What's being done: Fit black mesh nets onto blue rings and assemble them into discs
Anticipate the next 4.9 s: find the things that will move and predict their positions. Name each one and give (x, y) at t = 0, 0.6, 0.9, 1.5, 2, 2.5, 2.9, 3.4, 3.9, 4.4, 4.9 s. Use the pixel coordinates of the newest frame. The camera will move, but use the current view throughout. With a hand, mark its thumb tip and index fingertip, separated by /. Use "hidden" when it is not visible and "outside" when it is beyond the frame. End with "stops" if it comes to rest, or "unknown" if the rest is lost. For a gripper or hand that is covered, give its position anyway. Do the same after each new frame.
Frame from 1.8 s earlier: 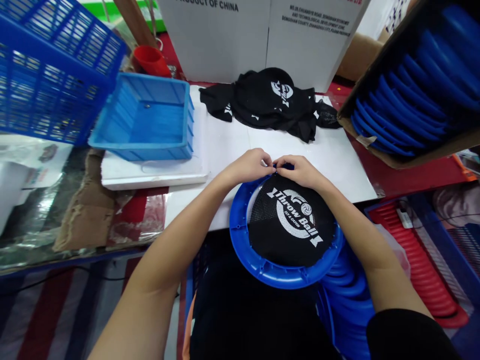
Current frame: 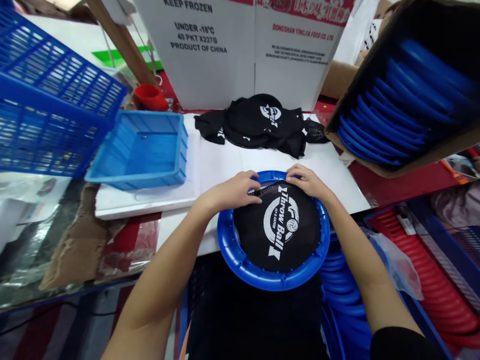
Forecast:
left hand: (260, 200)/(257, 198) (249, 184)/(244, 185) (248, 186)/(242, 189) (244, 186)/(240, 191) stops

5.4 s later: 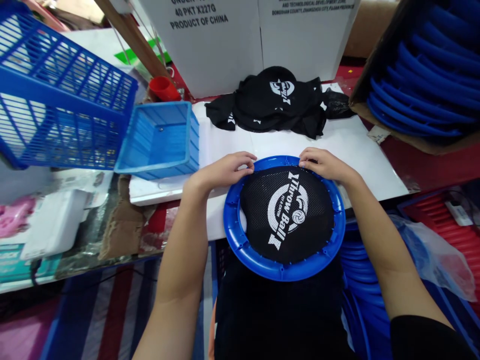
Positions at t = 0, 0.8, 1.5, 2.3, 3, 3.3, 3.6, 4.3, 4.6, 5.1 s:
left hand: (253, 170)/(252, 175) (265, 175)/(260, 175) (266, 173)/(264, 174) (260, 167)/(262, 171) (270, 172)/(268, 173) (272, 182)/(273, 179) (271, 184)/(275, 177) (275, 178)/(274, 178) (272, 168)/(274, 171) (272, 162)/(273, 166)
right hand: (299, 164)/(300, 168) (298, 164)/(301, 167) (285, 173)/(286, 174) (288, 162)/(290, 166) (283, 161)/(280, 164) (278, 179)/(270, 177) (277, 184)/(272, 180) (278, 177)/(272, 174) (281, 171)/(279, 172) (280, 162)/(279, 166)

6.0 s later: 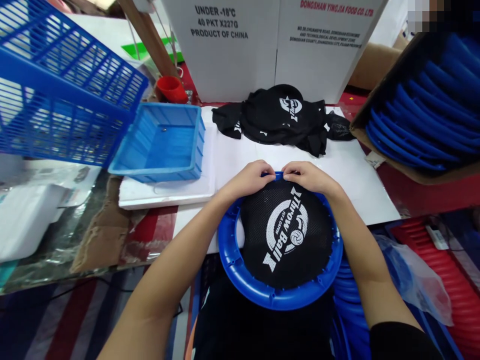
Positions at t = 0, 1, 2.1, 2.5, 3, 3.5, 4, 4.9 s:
blue ring with black mesh net: (281, 239) (284, 234) (284, 220) (272, 218) (272, 218) (272, 219) (274, 219) (277, 220)
left hand: (274, 176)/(274, 180) (280, 203)/(272, 196) (260, 172)/(259, 176) (257, 166)/(255, 167) (256, 166)/(250, 159) (255, 149)/(250, 156) (238, 138)/(230, 152) (240, 160)/(232, 163)
right hand: (284, 177)/(282, 180) (283, 192)/(276, 188) (293, 170)/(293, 171) (291, 168)/(292, 172) (292, 169)/(293, 172) stops

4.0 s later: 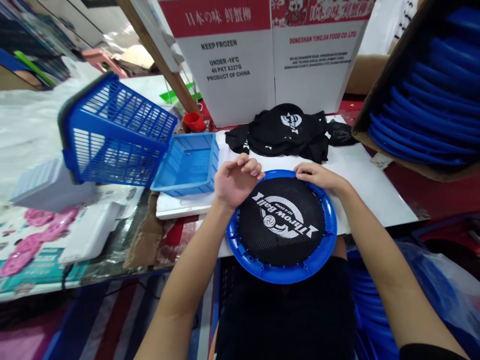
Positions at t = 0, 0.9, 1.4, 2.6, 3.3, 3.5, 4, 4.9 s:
left hand: (243, 154)/(236, 167) (243, 173)/(239, 176) (249, 179)/(243, 179) (252, 177)/(245, 176) (253, 173)/(247, 177) (249, 172)/(244, 176) (276, 189)/(279, 186) (270, 188)/(272, 190)
right hand: (296, 177)/(298, 181) (295, 178)/(298, 182) (295, 178)/(299, 182) (295, 178)/(298, 182) (296, 178)/(298, 181) (296, 178)/(298, 181) (295, 177)/(295, 178) (289, 188)/(290, 190)

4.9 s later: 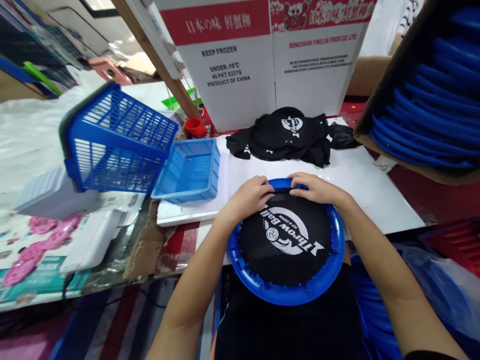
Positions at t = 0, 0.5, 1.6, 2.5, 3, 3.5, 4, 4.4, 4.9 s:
left hand: (271, 193)/(273, 195) (268, 185)/(270, 187) (264, 185)/(267, 178) (268, 182)/(272, 179) (274, 182)/(280, 176) (274, 180)/(279, 174) (275, 179)/(278, 175) (271, 182)/(285, 174) (274, 186)/(287, 180)
right hand: (289, 193)/(291, 194) (289, 182)/(288, 186) (291, 182)/(290, 186) (291, 181)/(290, 184) (286, 181)/(286, 182) (286, 179)/(287, 181) (286, 183)/(287, 183) (289, 170)/(288, 167) (286, 179)/(288, 169)

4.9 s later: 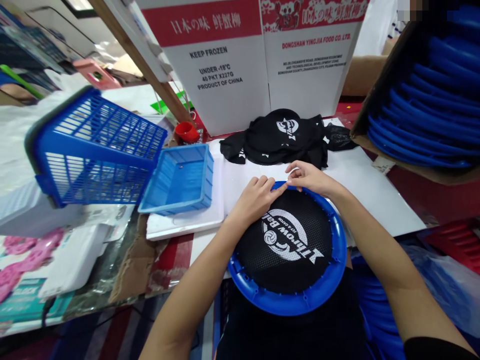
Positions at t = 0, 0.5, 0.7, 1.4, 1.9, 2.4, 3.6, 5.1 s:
left hand: (273, 192)/(286, 184) (276, 191)/(286, 185) (276, 192)/(286, 185) (274, 191)/(286, 184) (274, 191)/(286, 183) (273, 190)/(288, 181) (231, 186)/(251, 201) (261, 190)/(271, 193)
right hand: (286, 184)/(287, 174) (287, 185)/(287, 176) (285, 185)/(288, 176) (286, 184)/(289, 174) (285, 184)/(287, 175) (287, 182)/(289, 175) (290, 174)/(292, 171) (286, 177)/(288, 176)

